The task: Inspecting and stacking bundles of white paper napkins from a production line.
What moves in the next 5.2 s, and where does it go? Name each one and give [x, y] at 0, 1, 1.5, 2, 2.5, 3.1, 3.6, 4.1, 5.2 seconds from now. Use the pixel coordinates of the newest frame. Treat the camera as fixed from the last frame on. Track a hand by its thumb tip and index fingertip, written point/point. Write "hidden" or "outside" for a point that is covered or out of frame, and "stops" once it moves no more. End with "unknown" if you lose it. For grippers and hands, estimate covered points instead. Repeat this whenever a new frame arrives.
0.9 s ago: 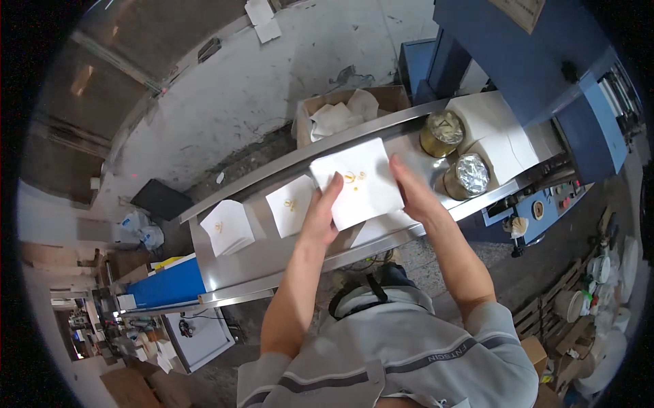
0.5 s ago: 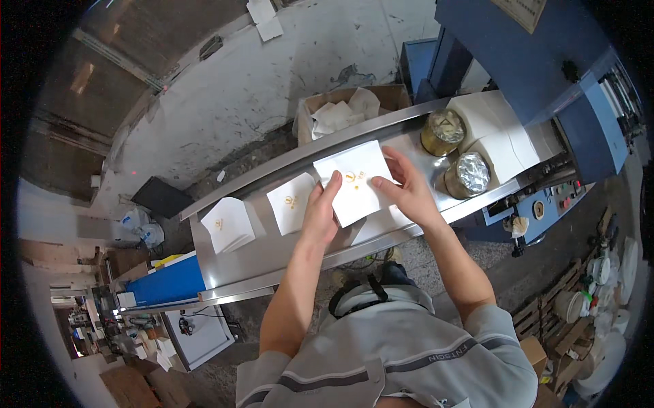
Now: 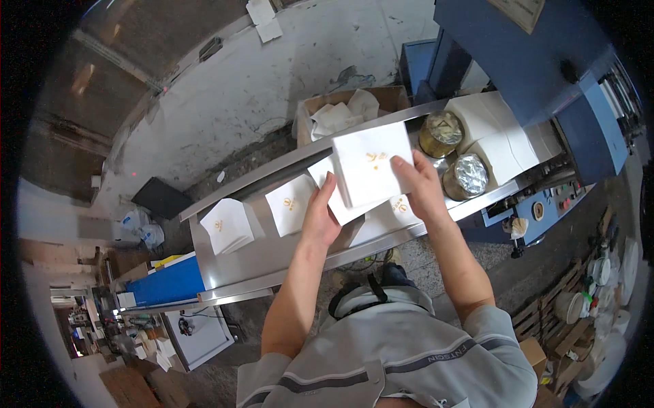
white napkin stack with gold logo: [335, 198] [348, 184] [360, 167] [382, 161] stops
thin bundle of white printed napkins: [374, 163] [372, 95] hidden hidden hidden hidden hidden hidden hidden
loose creased white napkins: hidden hidden hidden hidden [454, 121] [436, 136] [431, 137] [411, 133] hidden
left hand: [331, 175]/[347, 168] [326, 178]/[343, 171] [351, 164]/[352, 159] [415, 143]/[399, 133] [454, 124]/[446, 131] [428, 138]/[421, 143] [418, 141]/[415, 141] [391, 141]/[392, 139] [446, 120]/[433, 121]
right hand: [400, 158]/[394, 156] [403, 110]/[406, 102] [455, 188]/[450, 178] [482, 154]/[489, 140] [472, 151]/[478, 137] [474, 150]/[482, 139] [473, 149]/[480, 137] stops

